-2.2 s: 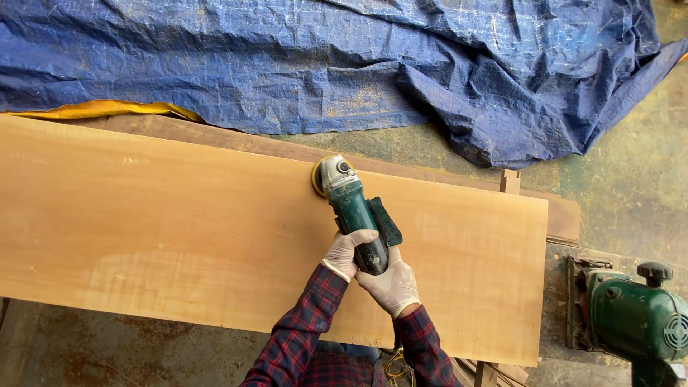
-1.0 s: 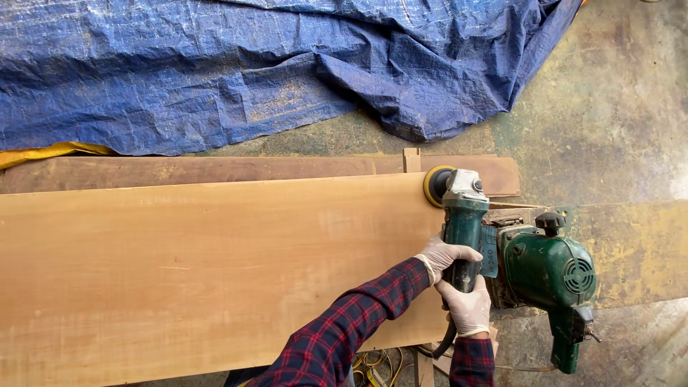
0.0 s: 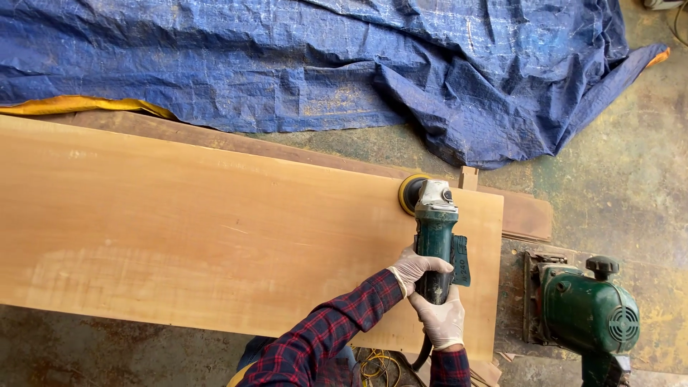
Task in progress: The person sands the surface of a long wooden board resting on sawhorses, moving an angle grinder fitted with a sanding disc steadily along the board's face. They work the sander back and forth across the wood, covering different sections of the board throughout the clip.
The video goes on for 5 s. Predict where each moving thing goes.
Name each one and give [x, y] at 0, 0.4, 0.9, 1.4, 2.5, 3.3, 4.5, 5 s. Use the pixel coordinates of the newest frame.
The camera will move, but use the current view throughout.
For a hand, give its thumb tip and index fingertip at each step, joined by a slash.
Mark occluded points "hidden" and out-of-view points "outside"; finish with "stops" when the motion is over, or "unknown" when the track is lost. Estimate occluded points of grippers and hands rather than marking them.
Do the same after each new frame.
green angle grinder with yellow sanding disc: [434, 235] [361, 228] [262, 223] [302, 217] [495, 245] [450, 237] [230, 231] [331, 228]
left hand: [448, 267]/[446, 251] [375, 258]/[375, 242] [279, 246]/[286, 233] [318, 242]/[321, 229] [508, 277]/[504, 267] [465, 269]/[461, 255] [244, 255]/[255, 240] [340, 254]/[345, 243]
right hand: [409, 290]/[430, 290] [347, 286]/[370, 279] [270, 286]/[299, 257] [301, 280]/[328, 258] [461, 292]/[478, 297] [424, 291]/[444, 291] [230, 296]/[263, 266] [313, 287]/[342, 272]

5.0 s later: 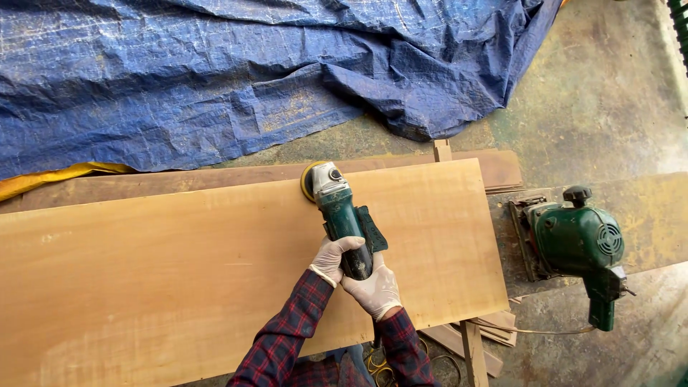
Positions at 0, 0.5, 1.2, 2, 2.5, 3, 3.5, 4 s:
green angle grinder with yellow sanding disc: [341, 217] [475, 202] [507, 215] [401, 233] [294, 249] [295, 253] [389, 237] [487, 228]
left hand: [357, 238]/[357, 227] [492, 227]/[486, 220] [525, 243]/[518, 236] [420, 261]/[417, 245] [317, 274]/[320, 260] [314, 274]/[316, 259] [407, 263]/[404, 250] [505, 256]/[499, 245]
right hand: [342, 276]/[362, 255] [456, 252]/[470, 252] [486, 265]/[501, 265] [392, 290]/[411, 283] [308, 312]/[329, 282] [307, 316]/[327, 282] [384, 296]/[402, 278] [466, 280]/[480, 276]

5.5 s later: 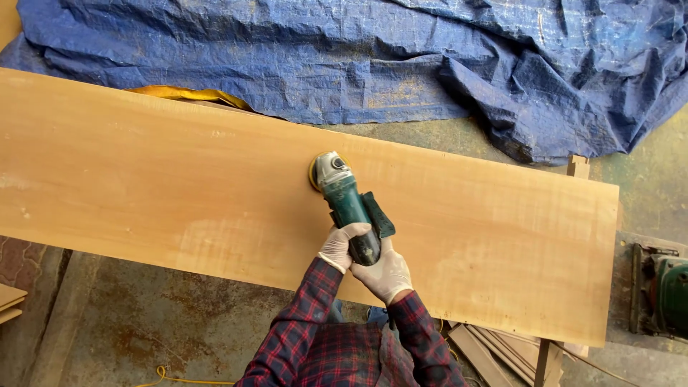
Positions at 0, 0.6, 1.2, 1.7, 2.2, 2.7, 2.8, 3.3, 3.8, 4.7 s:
green angle grinder with yellow sanding disc: [346, 204] [390, 213] [474, 244] [380, 231] [417, 234] [537, 255] [562, 261] [600, 266] [537, 243] [521, 237]
left hand: [364, 226]/[365, 218] [406, 239]/[406, 229] [488, 277]/[484, 260] [399, 258]/[399, 247] [432, 262]/[430, 250] [555, 286]/[548, 273] [577, 292]/[570, 280] [617, 300]/[604, 288] [558, 275]/[549, 262] [542, 267]/[534, 255]
right hand: [354, 262]/[377, 240] [385, 276]/[409, 258] [449, 300]/[466, 296] [378, 290]/[404, 270] [404, 293]/[427, 282] [505, 304]/[521, 308] [528, 306]/[540, 309] [567, 308]/[578, 307] [513, 295]/[526, 295] [499, 291]/[514, 290]

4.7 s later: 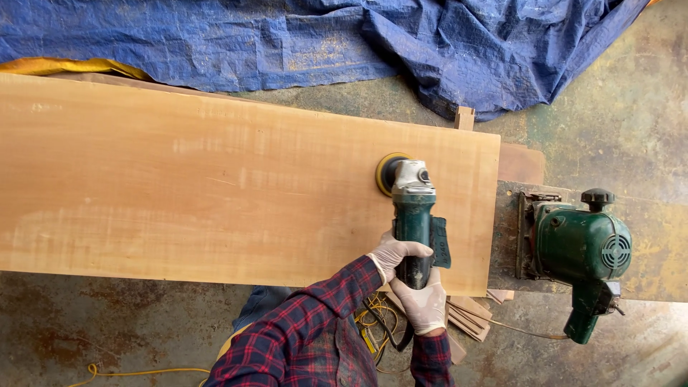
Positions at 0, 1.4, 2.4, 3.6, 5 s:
green angle grinder with yellow sanding disc: [413, 219] [361, 215] [438, 242] [197, 257] [235, 261]
left hand: [427, 251]/[425, 237] [379, 244]/[379, 233] [450, 277]/[450, 261] [216, 280]/[225, 263] [251, 289]/[260, 271]
right hand: [391, 278]/[411, 273] [356, 277]/[379, 262] [409, 296]/[427, 291] [206, 325]/[241, 283] [235, 331]/[271, 297]

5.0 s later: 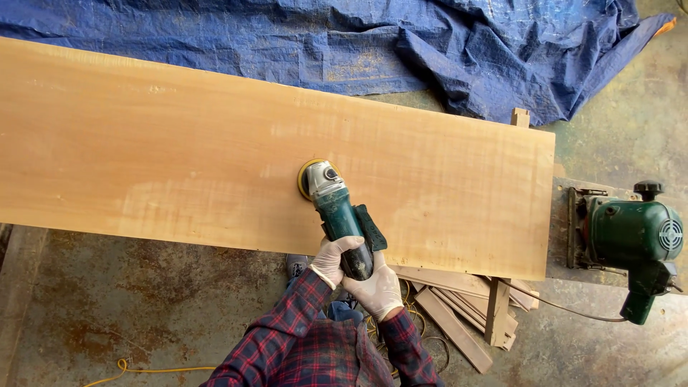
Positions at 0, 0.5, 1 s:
green angle grinder with yellow sanding disc: [338, 215] [477, 228] [446, 220]
left hand: [357, 239]/[356, 227] [493, 257]/[485, 241] [463, 247]/[456, 230]
right hand: [342, 277]/[366, 252] [457, 280]/[473, 279] [431, 275]/[447, 271]

